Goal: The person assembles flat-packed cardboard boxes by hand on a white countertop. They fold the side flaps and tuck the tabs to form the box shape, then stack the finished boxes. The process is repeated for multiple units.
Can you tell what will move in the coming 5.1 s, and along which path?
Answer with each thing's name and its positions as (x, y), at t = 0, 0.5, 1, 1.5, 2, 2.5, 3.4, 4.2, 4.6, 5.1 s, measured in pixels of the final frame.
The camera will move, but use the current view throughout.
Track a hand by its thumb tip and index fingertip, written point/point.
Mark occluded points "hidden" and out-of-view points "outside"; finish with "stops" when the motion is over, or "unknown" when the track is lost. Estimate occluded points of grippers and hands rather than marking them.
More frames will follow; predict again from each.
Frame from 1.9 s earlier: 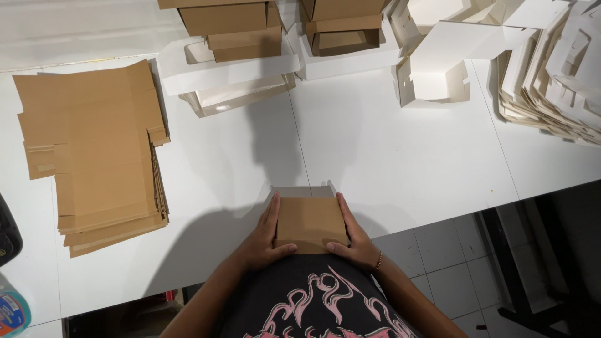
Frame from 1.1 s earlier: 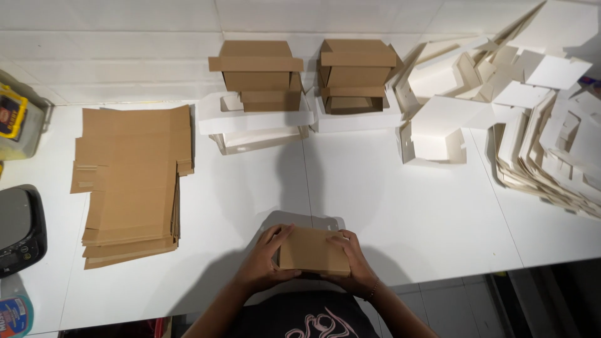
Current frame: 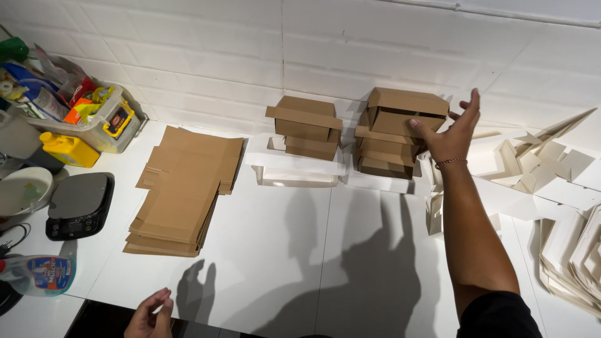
brown foldable cardboard box: (184, 183) (184, 183) (184, 183) (184, 185) (178, 185) (168, 187) (321, 281) (322, 272) stops
left hand: (170, 298)/(167, 290) (166, 234)/(148, 227) (175, 221)/(150, 210) (173, 218)/(154, 212) (146, 223)/(149, 214) (150, 211)/(141, 206) (315, 303)/(317, 270) (342, 304)/(342, 273) (357, 310)/(363, 275) (357, 306)/(364, 269)
right hand: (413, 120)/(475, 91) (357, 283)/(395, 259) (296, 336)/(329, 306) (275, 328)/(298, 296) (294, 334)/(313, 301) (304, 331)/(317, 295) (379, 306)/(384, 306) (355, 307)/(377, 291) (357, 295)/(379, 276) (348, 316)/(378, 293)

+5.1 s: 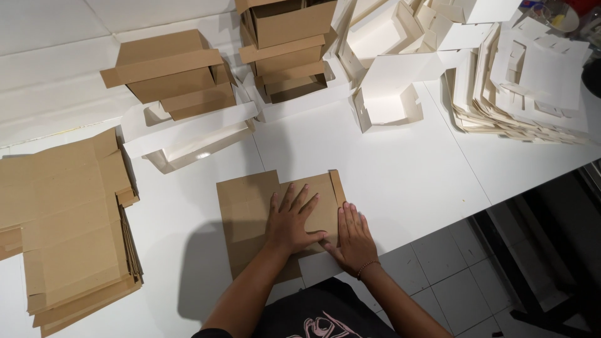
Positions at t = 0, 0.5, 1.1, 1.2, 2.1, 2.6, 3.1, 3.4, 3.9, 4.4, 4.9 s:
brown foldable cardboard box: (277, 221) (278, 225) (263, 233) (262, 231) (278, 232) (251, 236) (252, 233) (255, 236) (298, 212) (319, 207) (305, 221)
left hand: (326, 234)/(317, 197) (311, 249)/(298, 205) (303, 248)/(289, 210) (298, 247)/(289, 212) (293, 253)/(281, 212) (287, 249)/(272, 214) (279, 246)/(264, 214) (277, 257)/(261, 226) (262, 260)/(246, 230) (239, 223)/(261, 212) (261, 242)/(253, 236)
right hand: (322, 244)/(339, 209) (332, 221)/(346, 198) (290, 230)/(295, 201) (284, 225)/(292, 195) (340, 229)/(318, 212) (259, 236)/(266, 207) (284, 284)/(286, 232) (287, 241)/(283, 223) (339, 211)/(315, 201) (356, 216)/(353, 218) (309, 232)/(344, 216)

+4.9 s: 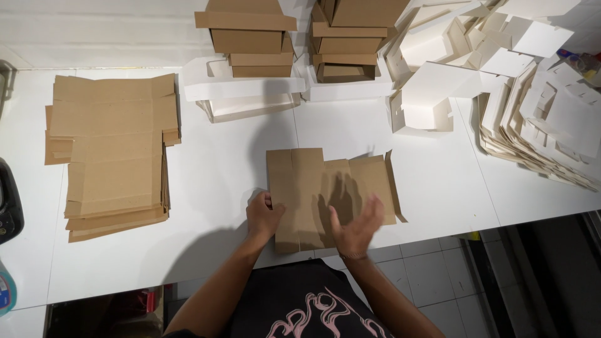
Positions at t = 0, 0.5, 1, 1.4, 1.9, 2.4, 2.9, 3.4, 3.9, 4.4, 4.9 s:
brown foldable cardboard box: (327, 197) (339, 194) (335, 193) (332, 194) (331, 193) (311, 177) (329, 169) (330, 167) (329, 172) (320, 174) (313, 176)
left hand: (283, 207)/(275, 202) (315, 196)/(297, 170) (318, 197)/(304, 175) (304, 247)/(309, 223) (291, 210)/(284, 198) (314, 230)/(313, 230) (286, 208)/(281, 208) (302, 214)/(305, 204) (293, 182)/(268, 167) (283, 186)/(276, 183) (300, 189)/(298, 199)
right hand: (332, 204)/(371, 192) (307, 212)/(306, 186) (320, 204)/(317, 183) (319, 204)/(317, 183) (350, 201)/(349, 190) (322, 239)/(327, 237) (351, 227)/(356, 217) (306, 244)/(328, 210) (352, 209)/(368, 207) (352, 208)/(364, 210) (320, 210)/(329, 193)

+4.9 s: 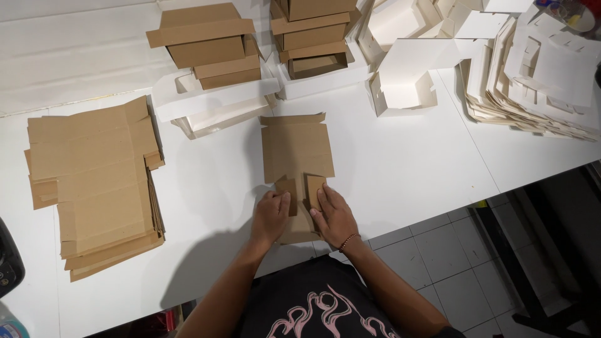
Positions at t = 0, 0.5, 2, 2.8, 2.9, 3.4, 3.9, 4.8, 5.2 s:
brown foldable cardboard box: (299, 177) (297, 175) (298, 201) (298, 207) stops
left hand: (287, 193)/(288, 201) (294, 209)/(291, 193) (270, 195)/(270, 199) (280, 192)/(279, 197) (280, 196)/(280, 194) (274, 175)/(249, 167) (275, 161)/(268, 153) (257, 167)/(252, 167) (273, 168)/(272, 174)
right hand: (311, 209)/(318, 190) (309, 204)/(316, 194) (327, 181)/(329, 179) (315, 188)/(317, 187) (319, 190)/(317, 188) (320, 196)/(326, 168) (311, 189)/(326, 156) (315, 163)/(318, 161) (305, 163)/(304, 162)

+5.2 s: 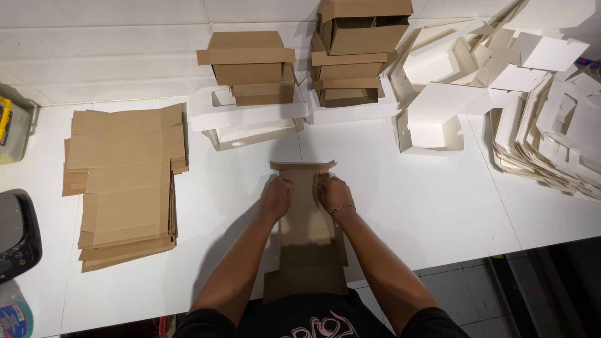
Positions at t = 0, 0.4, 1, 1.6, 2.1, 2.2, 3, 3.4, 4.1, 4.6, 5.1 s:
brown foldable cardboard box: (307, 230) (307, 224) (304, 212) (302, 206) (298, 206) (298, 204) (300, 216) (298, 216) (302, 219) (303, 228) (303, 236)
left hand: (289, 188)/(287, 193) (284, 185)/(284, 176) (262, 210)/(252, 215) (280, 267)/(279, 252) (270, 239)/(265, 241) (265, 234)/(256, 234) (267, 244)/(256, 223) (274, 245)/(269, 215) (275, 241)/(275, 229) (274, 224)/(276, 230) (276, 229)/(282, 237)
right hand: (321, 187)/(320, 186) (321, 186)/(324, 172) (363, 209)/(357, 215) (322, 268)/(322, 254) (335, 239)/(337, 236) (335, 234)/(339, 232) (330, 238)/(340, 223) (325, 240)/(329, 218) (324, 243)/(322, 231) (326, 242)/(328, 226) (341, 228)/(324, 218)

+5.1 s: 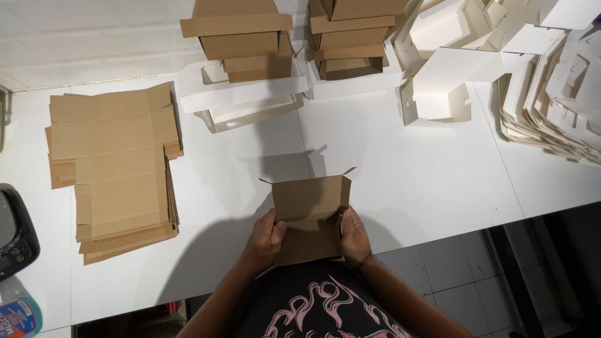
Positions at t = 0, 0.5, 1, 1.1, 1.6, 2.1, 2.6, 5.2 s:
brown foldable cardboard box: (310, 221) (313, 233) (320, 243) (320, 239) (313, 205) (310, 208) (314, 210) outside
left hand: (281, 215)/(288, 223) (264, 219)/(284, 214) (276, 240)/(286, 218) (282, 243)/(287, 213) (277, 217)/(278, 182) (265, 205)/(274, 178) (264, 207)/(274, 182) unknown
right hand: (348, 210)/(330, 201) (344, 219)/(335, 210) (362, 219)/(340, 213) (348, 231)/(343, 205) (349, 213)/(342, 190) (358, 227)/(347, 188) (377, 223)/(351, 186) (265, 223)/(272, 185)

